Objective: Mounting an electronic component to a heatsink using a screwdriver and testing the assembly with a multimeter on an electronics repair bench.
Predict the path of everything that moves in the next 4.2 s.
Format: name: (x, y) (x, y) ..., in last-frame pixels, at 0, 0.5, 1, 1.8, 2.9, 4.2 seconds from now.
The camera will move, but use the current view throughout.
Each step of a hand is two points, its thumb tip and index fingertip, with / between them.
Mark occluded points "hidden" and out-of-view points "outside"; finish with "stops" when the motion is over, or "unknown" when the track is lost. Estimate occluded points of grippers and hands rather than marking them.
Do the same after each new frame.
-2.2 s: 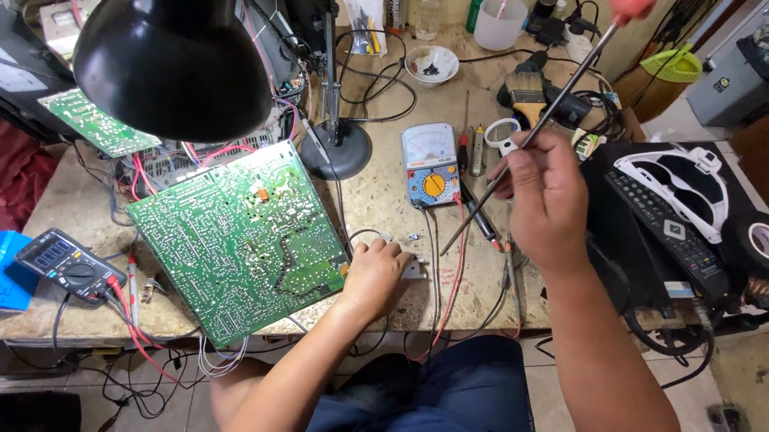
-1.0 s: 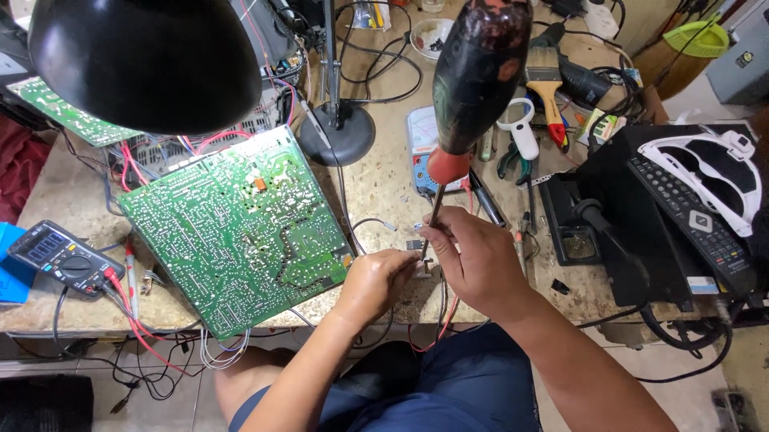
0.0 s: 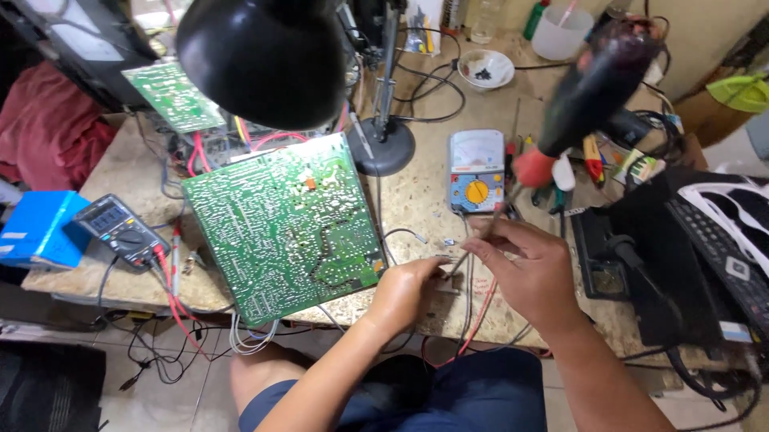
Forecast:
long screwdriver with black and red handle: (524, 182) (508, 186) (522, 179) (595, 160) (517, 186) (521, 194)
left hand: (436, 280)/(447, 262) (437, 290)/(444, 254) (434, 289)/(442, 254) (436, 289)/(445, 254) (425, 294)/(425, 251) (434, 297)/(428, 259)
right hand: (467, 240)/(473, 224) (471, 239)/(473, 219) (481, 236)/(479, 217) (521, 224)/(519, 194) (518, 201)/(519, 196) (465, 274)/(461, 273)

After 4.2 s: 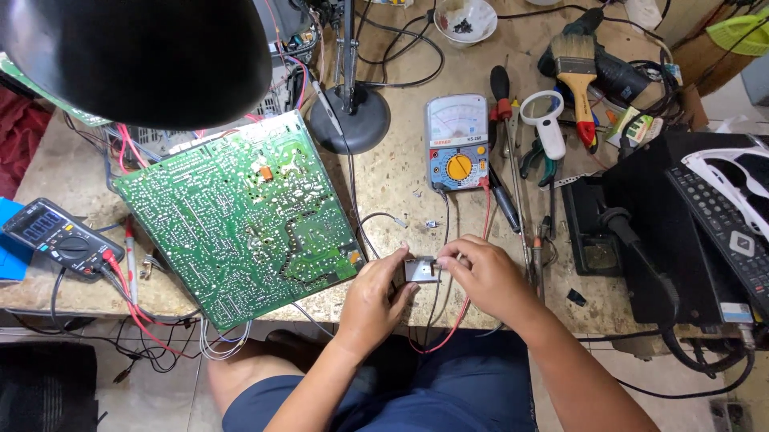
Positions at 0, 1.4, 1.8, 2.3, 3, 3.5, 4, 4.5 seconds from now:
small aluminium heatsink: (421, 270) (407, 269) (365, 290) (310, 312) (315, 334) (406, 268) (413, 258) (411, 265)
wooden paintbrush with red tip: (578, 84) (578, 84) (567, 84) (483, 190) (383, 346) (562, 95) (520, 107) (520, 107)
left hand: (413, 284)/(406, 245) (393, 290)/(394, 260) (356, 311)/(349, 302) (309, 329)/(282, 324) (320, 354)/(265, 342) (392, 280)/(390, 252) (395, 277)/(400, 233) (396, 279)/(393, 241)
right hand: (446, 259)/(442, 256) (539, 143)/(539, 139) (566, 120)/(578, 119) (517, 177)/(508, 186) (430, 312)/(440, 313) (561, 116)/(580, 98) (445, 247)/(444, 231) (442, 252)/(444, 253)

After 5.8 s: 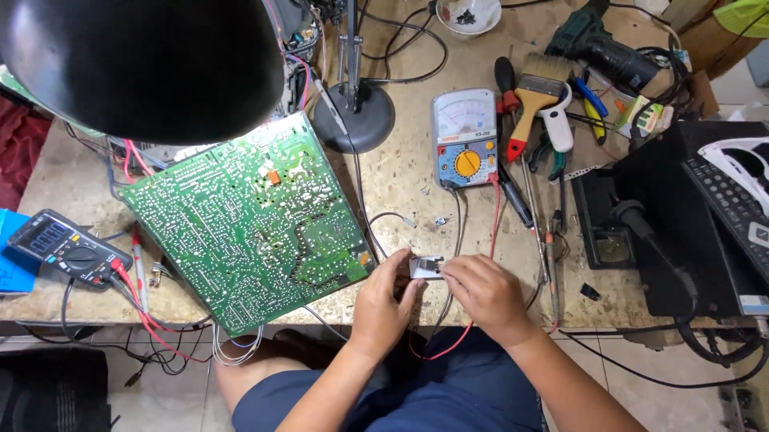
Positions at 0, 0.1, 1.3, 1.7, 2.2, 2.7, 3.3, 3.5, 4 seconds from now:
left hand: (422, 282)/(409, 252) (424, 281)/(413, 255) (425, 272)/(423, 260) (426, 272)/(425, 261) (425, 272)/(423, 261) (426, 273)/(425, 259) (429, 272)/(425, 260) (430, 275)/(420, 260) (429, 291)/(427, 275)
right hand: (445, 272)/(442, 269) (445, 271)/(443, 267) (451, 270)/(449, 261) (455, 267)/(452, 258) (448, 287)/(449, 262) (443, 296)/(450, 266) (449, 288)/(454, 273) (441, 287)/(442, 275) (433, 285)/(436, 261)

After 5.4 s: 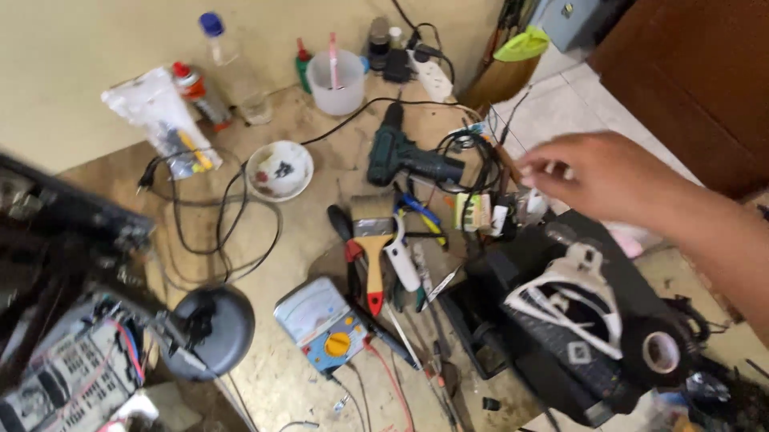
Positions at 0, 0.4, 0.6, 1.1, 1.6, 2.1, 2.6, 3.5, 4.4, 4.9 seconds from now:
wooden paintbrush with red tip: (373, 244) (373, 244) (373, 244) (373, 244) (373, 244) (373, 244) (365, 219) (309, 220) (377, 223) (377, 223)
dark green cordless drill: (402, 156) (402, 156) (402, 156) (402, 156) (402, 156) (397, 149) (394, 107) (405, 157) stops
white magnifying glass: (400, 256) (400, 256) (400, 256) (400, 256) (400, 256) (400, 256) (400, 256) (392, 256) (416, 227) (416, 227)
red and white marker pen: (333, 62) (333, 62) (333, 62) (333, 62) (333, 62) (333, 62) (333, 62) (333, 62) (327, 55) (315, 21)
right hand: (527, 184)/(514, 170) (483, 208)/(472, 207) (514, 179)/(492, 193) (507, 200)/(495, 186) (548, 199)/(536, 203) (422, 182)/(417, 154) (424, 123)/(401, 87) (393, 249)/(386, 251) (336, 74)/(328, 67) (307, 43)/(312, 33)

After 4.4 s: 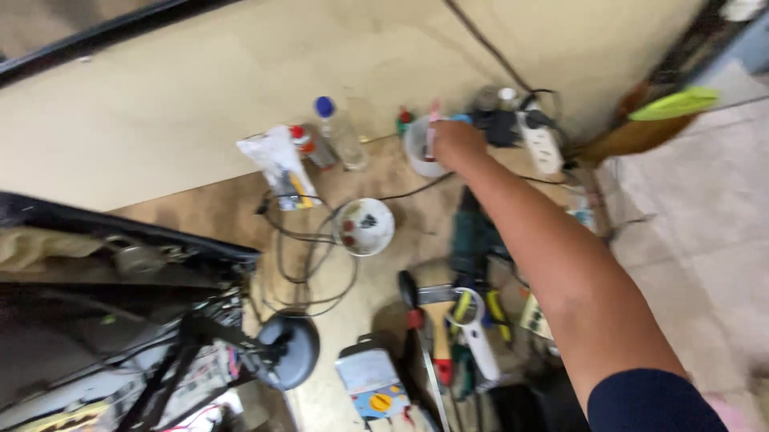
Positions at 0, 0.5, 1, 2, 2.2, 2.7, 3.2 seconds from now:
red and white marker pen: (433, 127) (425, 107) (415, 234) outside outside outside outside
right hand: (438, 144)/(432, 133) (414, 125)/(421, 112) unknown

